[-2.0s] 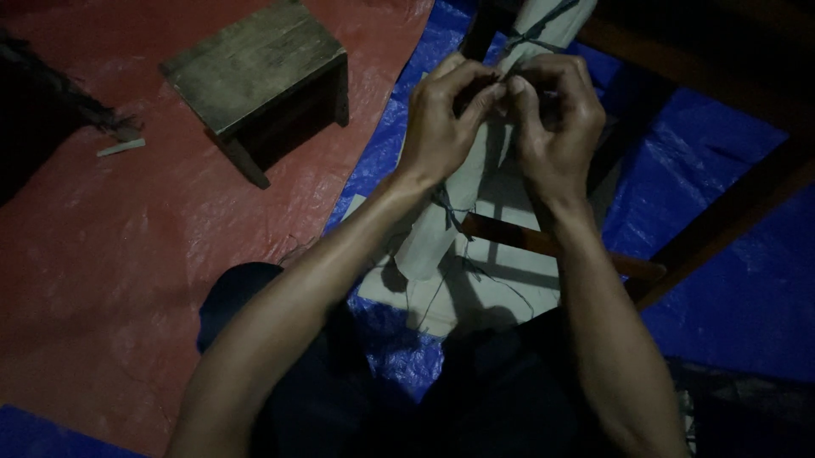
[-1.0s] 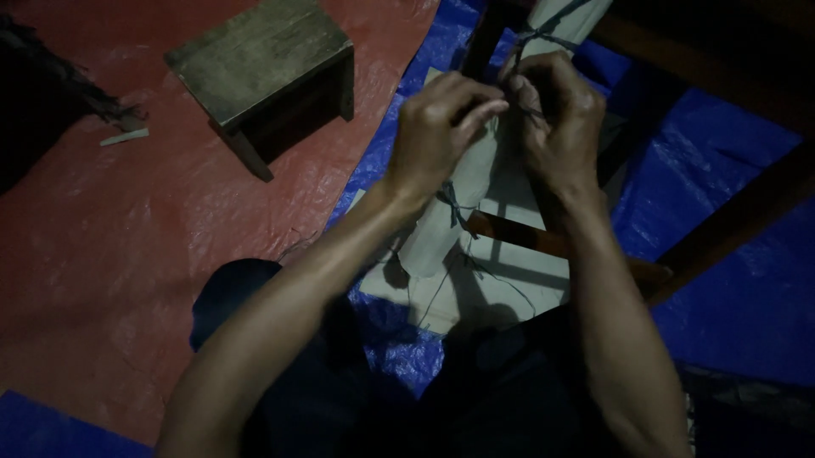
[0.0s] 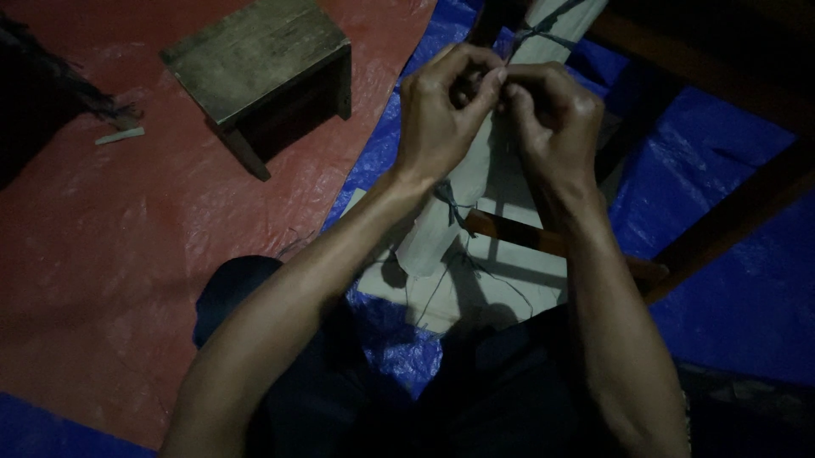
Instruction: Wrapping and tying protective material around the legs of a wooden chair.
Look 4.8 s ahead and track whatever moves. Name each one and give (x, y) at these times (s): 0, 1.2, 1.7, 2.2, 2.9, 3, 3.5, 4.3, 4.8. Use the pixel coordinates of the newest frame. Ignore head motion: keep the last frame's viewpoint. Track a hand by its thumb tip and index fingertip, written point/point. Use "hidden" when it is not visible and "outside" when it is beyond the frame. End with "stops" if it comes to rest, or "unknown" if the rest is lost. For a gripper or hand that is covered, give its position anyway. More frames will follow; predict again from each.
dark raffia string: (502, 81) (504, 81) (509, 76) (504, 81) (513, 88) (519, 94) (514, 100) (494, 89) (512, 112)
left hand: (505, 74)/(501, 66) (509, 71)/(495, 67) (494, 96)/(501, 75) (480, 67)/(493, 56) (507, 85)/(504, 68) (508, 82)/(506, 70) (509, 78)/(518, 66) (499, 77)/(497, 64) unknown
right hand: (513, 89)/(508, 75) (505, 97)/(504, 75) (515, 81)/(513, 80) (516, 85)/(518, 84) (526, 91)/(525, 70) (524, 88)/(529, 74) (518, 89)/(532, 85) (510, 89)/(518, 85) (554, 120)/(569, 116)

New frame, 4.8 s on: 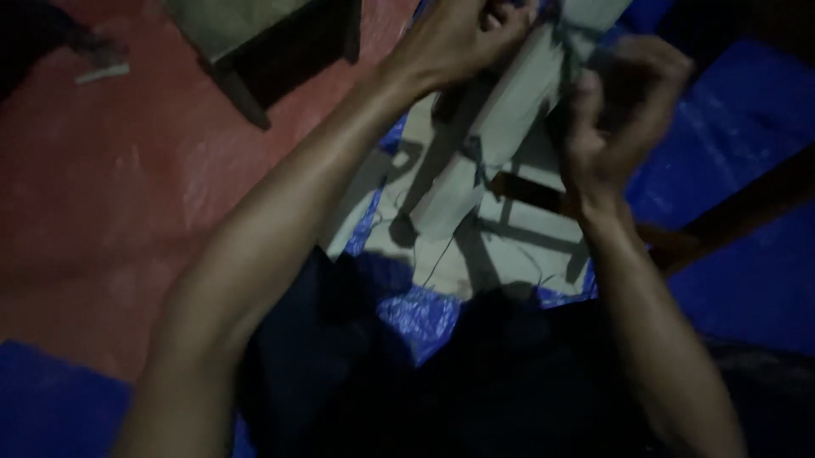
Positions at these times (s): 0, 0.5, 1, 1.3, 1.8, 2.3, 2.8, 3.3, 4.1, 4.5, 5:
dark raffia string: hidden hidden hidden hidden (582, 221) (546, 106) (551, 109) (536, 120) (510, 111) (505, 87) (503, 120)
right hand: (591, 77)/(609, 74) (413, 288)/(406, 272) (357, 281)/(360, 266) (357, 265)/(361, 257) (598, 222)/(587, 221) (534, 86)/(530, 79) (572, 132)/(572, 137) (545, 142)/(551, 134) (526, 110)/(529, 96) (510, 103)/(509, 91) (504, 127)/(505, 109)

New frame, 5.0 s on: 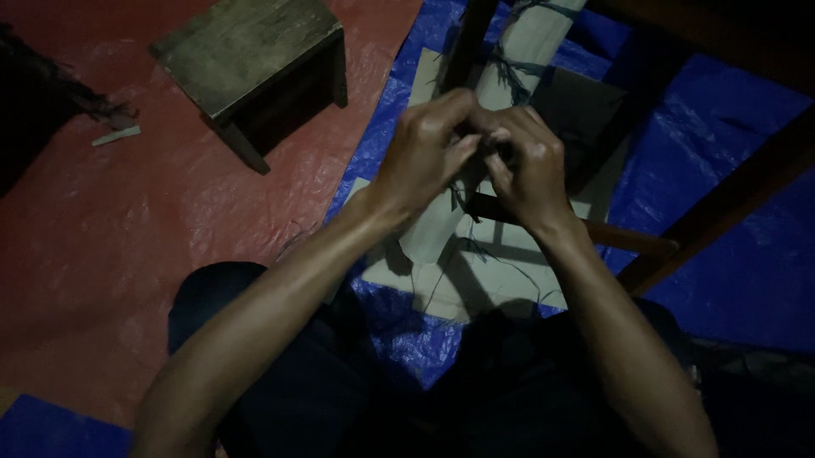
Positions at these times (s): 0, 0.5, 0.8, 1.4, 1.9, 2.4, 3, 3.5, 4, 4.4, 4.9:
dark raffia string: (488, 140) (473, 117) (468, 128) (482, 119) (483, 115) (488, 121) (489, 106) stops
left hand: (489, 139)/(485, 126) (483, 89)/(477, 88) (475, 100)/(463, 111) (474, 101)/(475, 113) (446, 66)/(456, 72) (468, 94)/(471, 83) (478, 115)/(481, 102) (447, 104)/(458, 98) (489, 117)/(499, 88) (476, 124)/(479, 106) (478, 125)/(481, 106)
right hand: (490, 146)/(489, 129) (474, 128)/(473, 125) (481, 137)/(482, 129) (487, 143)/(494, 124) (505, 147)/(514, 149) (528, 130)/(531, 134) (496, 122)/(500, 111) (490, 114)/(494, 111) (488, 127)/(483, 115) (493, 115)/(490, 113) (499, 104)/(502, 98)

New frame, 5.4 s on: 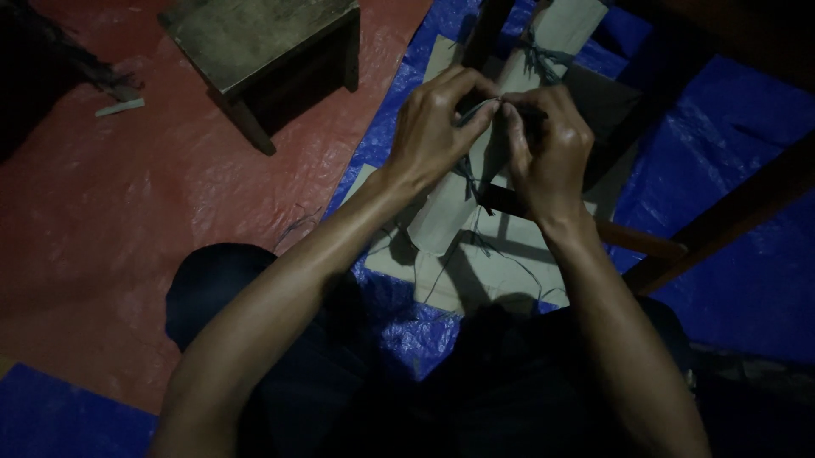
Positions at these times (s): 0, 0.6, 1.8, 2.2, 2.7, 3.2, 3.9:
dark raffia string: (500, 102) (493, 102) (496, 95) (492, 94) (491, 95) (492, 98) (485, 84)
left hand: (494, 106)/(492, 91) (483, 91)/(464, 70) (489, 104)/(487, 91) (491, 103)/(479, 89) (485, 99)/(471, 79) (488, 106)/(474, 85) (486, 109)/(468, 86)
right hand: (507, 107)/(512, 100) (509, 109)/(509, 103) (503, 110)/(508, 103) (504, 107)/(507, 99) (495, 113)/(500, 102) (505, 107)/(506, 104) (494, 87)/(501, 84)

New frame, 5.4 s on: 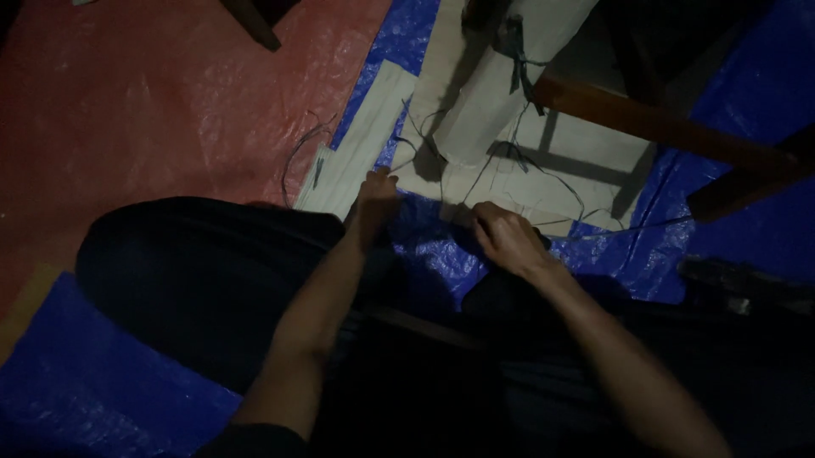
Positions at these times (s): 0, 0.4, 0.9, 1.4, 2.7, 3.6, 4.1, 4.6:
dark raffia string: (466, 210) (469, 200) (520, 137) (500, 125) (518, 113) (459, 103) (482, 137) (466, 122)
left hand: (397, 191)/(395, 181) (455, 204)/(456, 195) (431, 166)/(437, 162) (444, 58)/(463, 60) (440, 86)/(442, 81) (452, 140)/(458, 129) (480, 141)/(486, 128) (457, 114)/(465, 109)
right hand: (479, 225)/(476, 214) (475, 200)/(466, 196) (524, 142)/(510, 149) (506, 117)/(498, 123) (522, 135)/(529, 134) (475, 118)/(473, 108) (479, 138)/(470, 121) (487, 132)/(466, 121)

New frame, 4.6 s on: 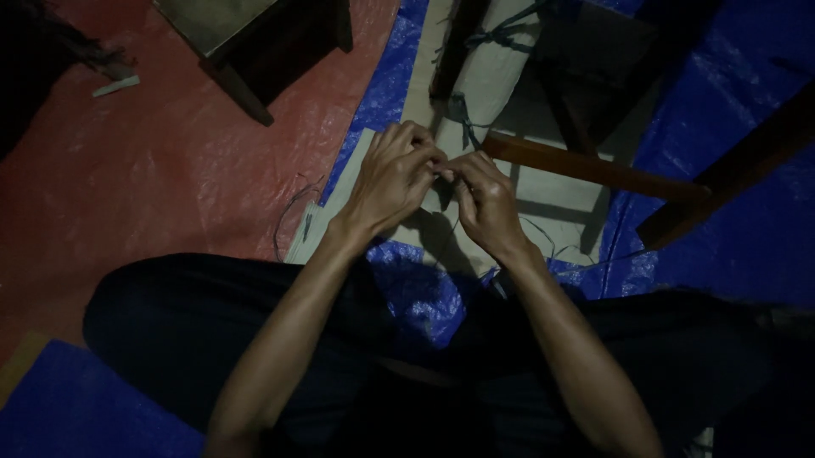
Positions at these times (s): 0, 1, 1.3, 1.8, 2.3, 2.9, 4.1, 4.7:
dark raffia string: (441, 170) (454, 157) (457, 158) (451, 158) (451, 151) (453, 156) (457, 153) (461, 158)
left hand: (433, 164)/(439, 160) (433, 133)/(434, 141) (432, 133)/(427, 144) (445, 167)/(441, 162) (446, 150)/(443, 139) (440, 170)/(440, 163) (455, 159)/(450, 147) (452, 156)/(463, 144)
right hand: (458, 178)/(440, 169) (476, 179)/(469, 171) (480, 178)/(478, 173) (460, 148)/(463, 145) (459, 157)/(452, 148) (470, 152)/(464, 150) (462, 162)/(466, 149) (468, 159)/(474, 155)

